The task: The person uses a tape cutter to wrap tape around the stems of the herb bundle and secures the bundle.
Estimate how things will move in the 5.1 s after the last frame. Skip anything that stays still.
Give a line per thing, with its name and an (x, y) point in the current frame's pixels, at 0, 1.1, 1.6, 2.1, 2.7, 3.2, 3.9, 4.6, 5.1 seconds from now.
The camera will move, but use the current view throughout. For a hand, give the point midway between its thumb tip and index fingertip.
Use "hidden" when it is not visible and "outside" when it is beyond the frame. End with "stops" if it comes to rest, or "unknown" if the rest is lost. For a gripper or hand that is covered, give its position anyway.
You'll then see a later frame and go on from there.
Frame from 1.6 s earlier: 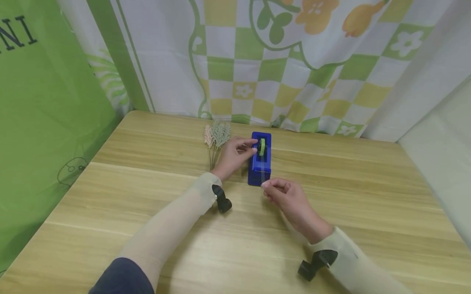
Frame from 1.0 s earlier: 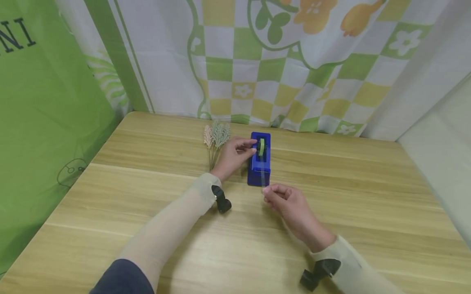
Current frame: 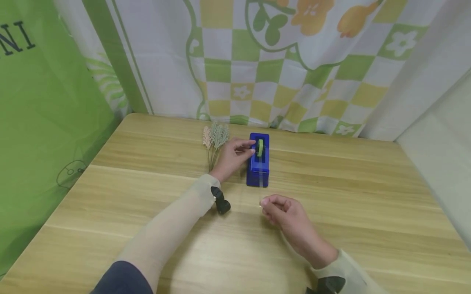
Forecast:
green and pink herb bundle: (213, 156) (213, 156) (213, 156) (213, 156) (211, 159) (211, 158) (210, 149) (208, 165) (198, 202)
left hand: (258, 147) (259, 147) (258, 146) (228, 143) (212, 178) (209, 174) (200, 165) (185, 185) (166, 212)
right hand: (263, 204) (265, 214) (265, 217) (269, 216) (268, 215) (268, 216) (268, 216) (271, 215) (272, 213)

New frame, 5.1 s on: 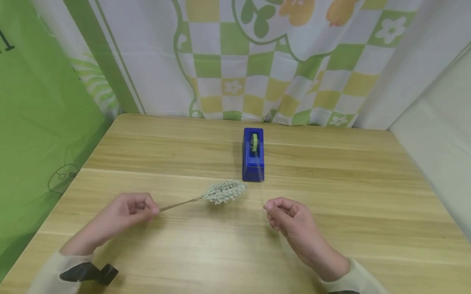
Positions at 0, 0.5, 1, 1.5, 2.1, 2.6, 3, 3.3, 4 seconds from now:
green and pink herb bundle: (193, 200) (215, 209) (229, 197) (255, 196) (281, 200) (285, 203) stops
left hand: (161, 212) (187, 216) (206, 202) (229, 199) (253, 200) (256, 203) stops
right hand: (268, 208) (269, 206) (276, 200) (267, 204) (264, 209) (264, 211) (262, 211) (261, 210) (260, 205)

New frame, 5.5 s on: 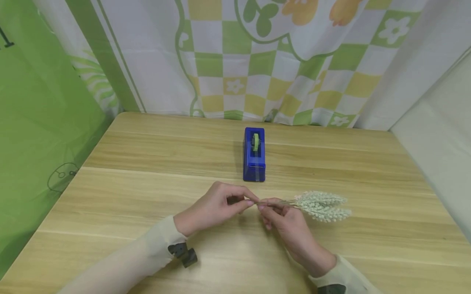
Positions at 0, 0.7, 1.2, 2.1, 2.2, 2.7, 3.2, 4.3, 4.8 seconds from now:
right hand: (261, 205) (258, 215) (264, 209) (263, 202) (263, 202) (267, 200) (267, 200) (265, 205) (266, 206)

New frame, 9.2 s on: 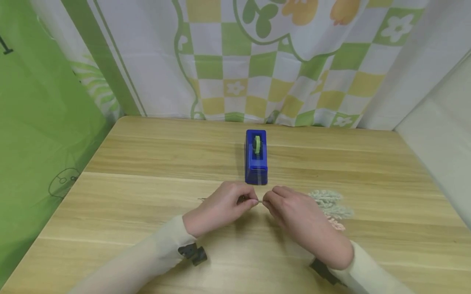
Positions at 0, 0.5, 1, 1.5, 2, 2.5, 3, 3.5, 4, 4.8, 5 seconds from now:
green and pink herb bundle: (288, 204) (286, 201) (287, 202) (288, 201) (288, 199) (287, 199) (286, 195) stops
left hand: (260, 203) (259, 200) (258, 201) (260, 200) (260, 199) (258, 198) (258, 195) stops

